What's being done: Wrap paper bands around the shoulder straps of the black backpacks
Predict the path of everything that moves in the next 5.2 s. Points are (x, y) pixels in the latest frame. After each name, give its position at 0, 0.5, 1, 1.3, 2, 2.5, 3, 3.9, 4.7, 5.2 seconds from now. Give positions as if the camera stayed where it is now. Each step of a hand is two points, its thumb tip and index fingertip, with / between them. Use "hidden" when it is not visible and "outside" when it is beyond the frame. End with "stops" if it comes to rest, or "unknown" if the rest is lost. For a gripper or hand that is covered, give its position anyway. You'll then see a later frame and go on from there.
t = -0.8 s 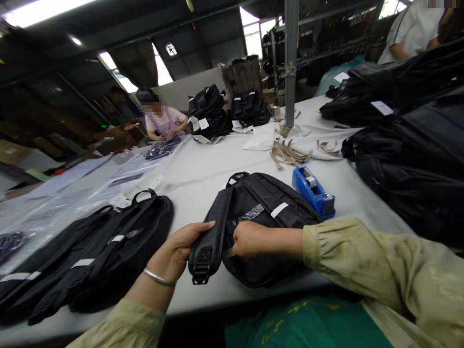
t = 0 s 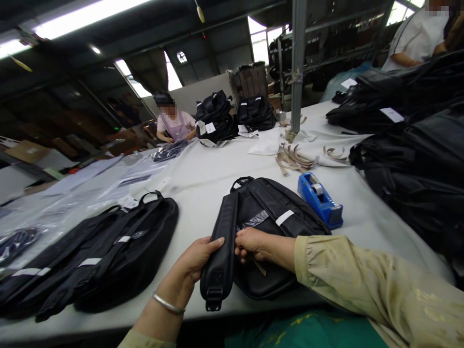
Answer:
black backpack: (262, 230) (263, 231) (262, 233) (262, 246) (259, 248) (263, 246) (258, 246) (254, 248) stops
white paper band: (257, 266) (252, 270) (251, 265) (238, 244) (220, 245) (220, 244) (220, 244) (223, 243) (223, 245) (217, 245)
left hand: (227, 241)/(227, 244) (230, 243)/(227, 236) (228, 240)/(229, 243) (228, 246)/(230, 247) (222, 243)/(228, 251) (223, 244)/(229, 248) (224, 244)/(229, 251) (223, 245)/(227, 254) stops
right hand: (234, 247)/(232, 246) (232, 241)/(238, 246) (229, 237)/(240, 240) (242, 242)/(241, 237) (216, 236)/(221, 237) (236, 243)/(235, 241) (223, 237)/(218, 233) (216, 244)/(215, 244) (219, 242)/(209, 240) (220, 250)/(224, 248)

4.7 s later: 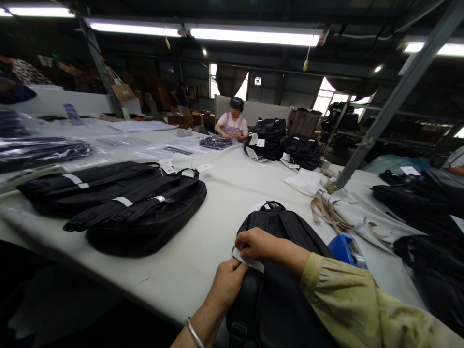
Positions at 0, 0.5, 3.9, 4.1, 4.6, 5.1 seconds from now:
black backpack: (281, 285) (280, 289) (287, 267) (290, 280) (284, 284) (284, 283)
white paper band: (248, 260) (243, 257) (271, 260) (275, 263) (262, 262) (264, 260)
piece of clear tape: hidden hidden (377, 290) (312, 276) (259, 263) (256, 261)
left hand: (248, 263)/(245, 276) (247, 261)/(246, 274) (251, 259)/(250, 263) (258, 262)/(257, 268) (260, 263)/(260, 275) (258, 260)/(258, 275)
right hand: (245, 254)/(235, 246) (245, 263)/(248, 264) (380, 299)/(374, 306) (317, 277)/(316, 287) (265, 266)/(264, 271) (259, 264)/(265, 269)

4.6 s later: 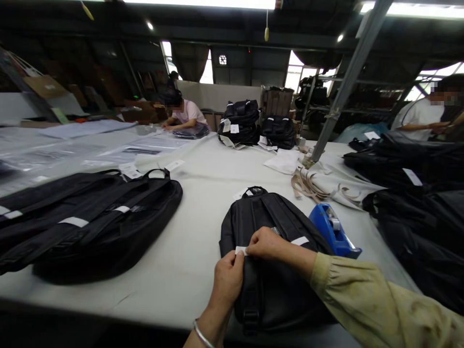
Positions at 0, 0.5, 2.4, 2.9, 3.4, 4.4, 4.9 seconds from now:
black backpack: (270, 263) (270, 262) (285, 255) (286, 258) (264, 244) (268, 246) (268, 246)
white paper band: (241, 251) (241, 249) (259, 251) (245, 235) stops
left hand: (244, 250)/(247, 261) (242, 248)/(245, 262) (242, 247)/(239, 248) (283, 333)/(289, 307) (247, 292)/(265, 273) (280, 280)/(282, 279) (278, 279)/(278, 280)
right hand: (250, 252)/(250, 256) (244, 251)/(251, 254) (323, 242)/(319, 233) (348, 308)/(333, 265) (311, 289)/(306, 279) (308, 274)/(304, 274) (315, 274)/(311, 266)

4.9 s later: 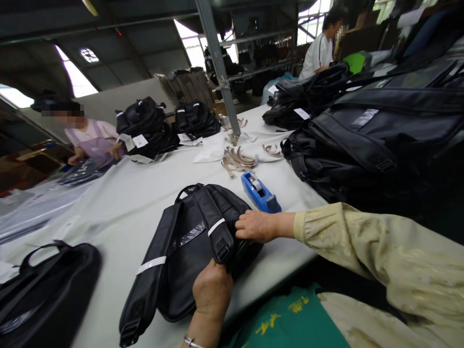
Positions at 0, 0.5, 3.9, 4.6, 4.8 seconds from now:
black backpack: (197, 249) (195, 249) (198, 238) (194, 228) (196, 229)
left hand: (220, 268)/(222, 268) (223, 268)/(226, 258) (138, 228)/(146, 224) (175, 213)/(181, 213) (180, 213)/(181, 218)
right hand: (248, 241)/(243, 237) (242, 242)/(241, 241) (201, 197)/(207, 195) (203, 189)/(209, 192) (206, 188)/(214, 192)

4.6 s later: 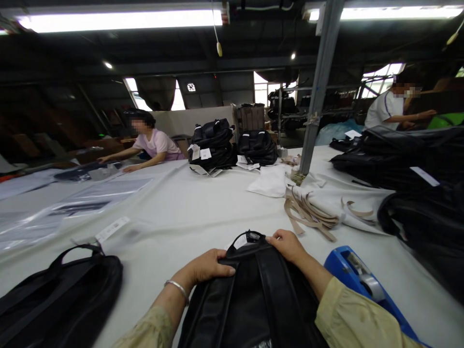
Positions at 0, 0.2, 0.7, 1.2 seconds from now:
black backpack: (250, 309) (250, 308) (252, 320) outside
left hand: (234, 272)/(236, 268) (235, 270)/(232, 273) (239, 265)/(224, 267) outside
right hand: (268, 238)/(273, 244) (271, 238)/(277, 245) (261, 263)/(262, 244) (259, 298)/(260, 264)

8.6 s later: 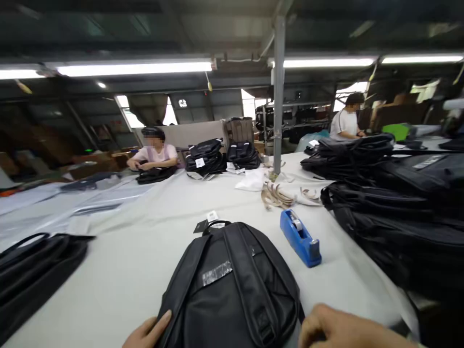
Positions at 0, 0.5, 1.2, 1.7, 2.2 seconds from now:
black backpack: hidden (226, 294) (210, 283) (209, 268) (211, 269)
right hand: (299, 311)/(298, 316) (259, 289)/(258, 288) (231, 228)/(235, 232) (221, 233)/(221, 228) (224, 234)/(228, 231)

